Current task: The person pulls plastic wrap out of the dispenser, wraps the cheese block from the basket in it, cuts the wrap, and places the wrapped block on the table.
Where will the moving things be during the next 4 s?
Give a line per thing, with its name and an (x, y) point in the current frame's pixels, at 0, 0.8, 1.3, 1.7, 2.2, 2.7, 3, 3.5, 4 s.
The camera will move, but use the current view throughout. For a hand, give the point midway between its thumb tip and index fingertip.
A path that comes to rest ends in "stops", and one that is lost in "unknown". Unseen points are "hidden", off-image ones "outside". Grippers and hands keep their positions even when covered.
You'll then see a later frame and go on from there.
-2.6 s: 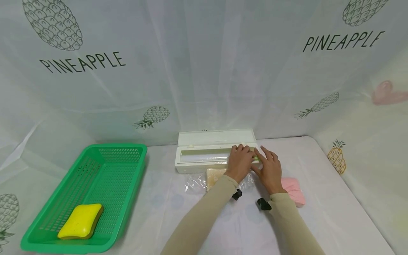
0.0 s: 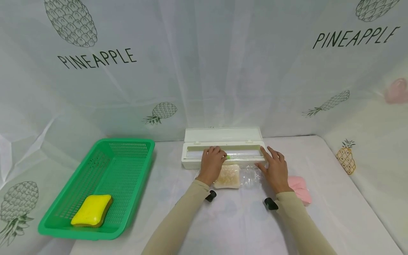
clear plastic wrap sheet: (237, 177) (237, 177) (237, 177) (237, 177) (237, 177) (237, 177) (237, 177) (237, 177) (229, 176)
green slide cutter: (228, 157) (226, 157) (224, 158) (205, 158) (200, 158) (190, 158) (186, 159) stops
left hand: (229, 159) (227, 159) (224, 159) (206, 159) (199, 160) (188, 161) (184, 161) (189, 159) (196, 163)

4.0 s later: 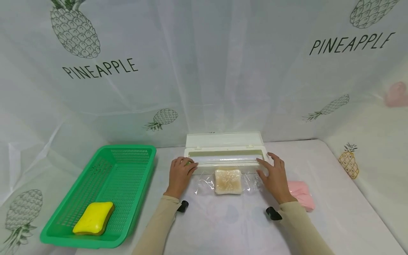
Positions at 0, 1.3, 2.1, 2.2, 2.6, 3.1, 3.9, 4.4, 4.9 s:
white and tan cheese block: (228, 181) (228, 181) (228, 182) (228, 182) (227, 187) (226, 201) stops
clear plastic wrap sheet: (228, 183) (226, 182) (226, 182) (227, 182) (227, 186) (226, 205) (223, 200) stops
left hand: (197, 168) (195, 181) (227, 186) (227, 186) (226, 192) (223, 199) (226, 214) (227, 225) (224, 221)
right hand: (261, 167) (264, 179) (233, 185) (233, 184) (232, 190) (234, 203) (236, 214) (234, 221) (235, 218)

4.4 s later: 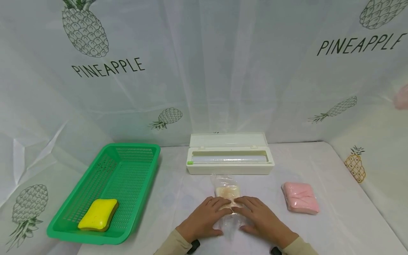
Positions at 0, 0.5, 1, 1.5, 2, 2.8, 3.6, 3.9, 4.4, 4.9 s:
white and tan cheese block: (228, 200) (229, 202) (229, 204) (229, 203) (229, 204) (230, 210) stops
left hand: (230, 226) (227, 221) (225, 209) (230, 218) (229, 220) (227, 225) (225, 208) (220, 194) (219, 188) (222, 189)
right hand: (237, 222) (239, 219) (237, 211) (234, 218) (237, 216) (235, 223) (236, 202) (238, 191) stops

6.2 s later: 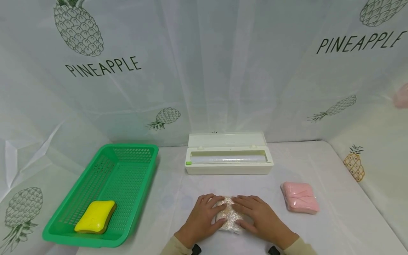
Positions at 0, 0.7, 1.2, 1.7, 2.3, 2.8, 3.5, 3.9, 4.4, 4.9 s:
white and tan cheese block: (228, 214) (230, 213) (230, 214) (230, 215) (231, 215) (235, 216) (230, 213) (230, 211) (234, 210) (248, 199)
clear plastic wrap sheet: (228, 214) (230, 213) (230, 214) (230, 215) (231, 215) (235, 216) (230, 213) (230, 211) (234, 210) (248, 199)
left hand: (229, 216) (229, 218) (230, 220) (230, 219) (233, 233) (233, 227) (219, 210) (224, 213) (230, 213) (245, 201)
right hand: (236, 216) (235, 219) (235, 220) (235, 220) (238, 212) (245, 211) (244, 208) (241, 215) (243, 213) (258, 203)

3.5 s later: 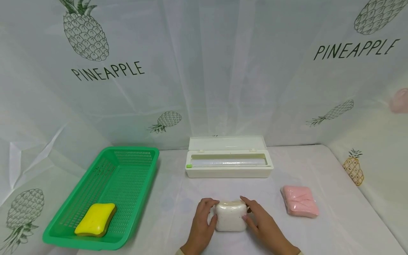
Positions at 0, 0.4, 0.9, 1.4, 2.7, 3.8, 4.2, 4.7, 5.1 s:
white and tan cheese block: (231, 215) (231, 213) (234, 212) (248, 201) (279, 212) (323, 239) (330, 241) stops
clear plastic wrap sheet: (231, 215) (231, 213) (234, 212) (248, 201) (279, 212) (323, 239) (330, 241) stops
left hand: (219, 212) (224, 216) (231, 216) (245, 204) (275, 219) (313, 245) (289, 228) (237, 194) (210, 177)
right hand: (245, 211) (241, 218) (243, 216) (258, 206) (289, 220) (336, 245) (335, 238) (290, 209) (267, 191)

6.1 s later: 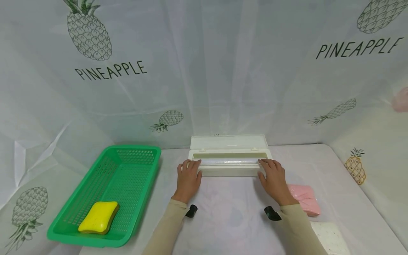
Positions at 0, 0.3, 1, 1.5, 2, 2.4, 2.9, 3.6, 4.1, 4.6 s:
left hand: (202, 168) (202, 168) (202, 166) (201, 164) (198, 162) (197, 163) (195, 162) (193, 159) (191, 156) (190, 153)
right hand: (262, 169) (261, 168) (263, 164) (264, 163) (262, 164) (263, 164) (266, 163) (269, 160) (272, 156) (274, 153)

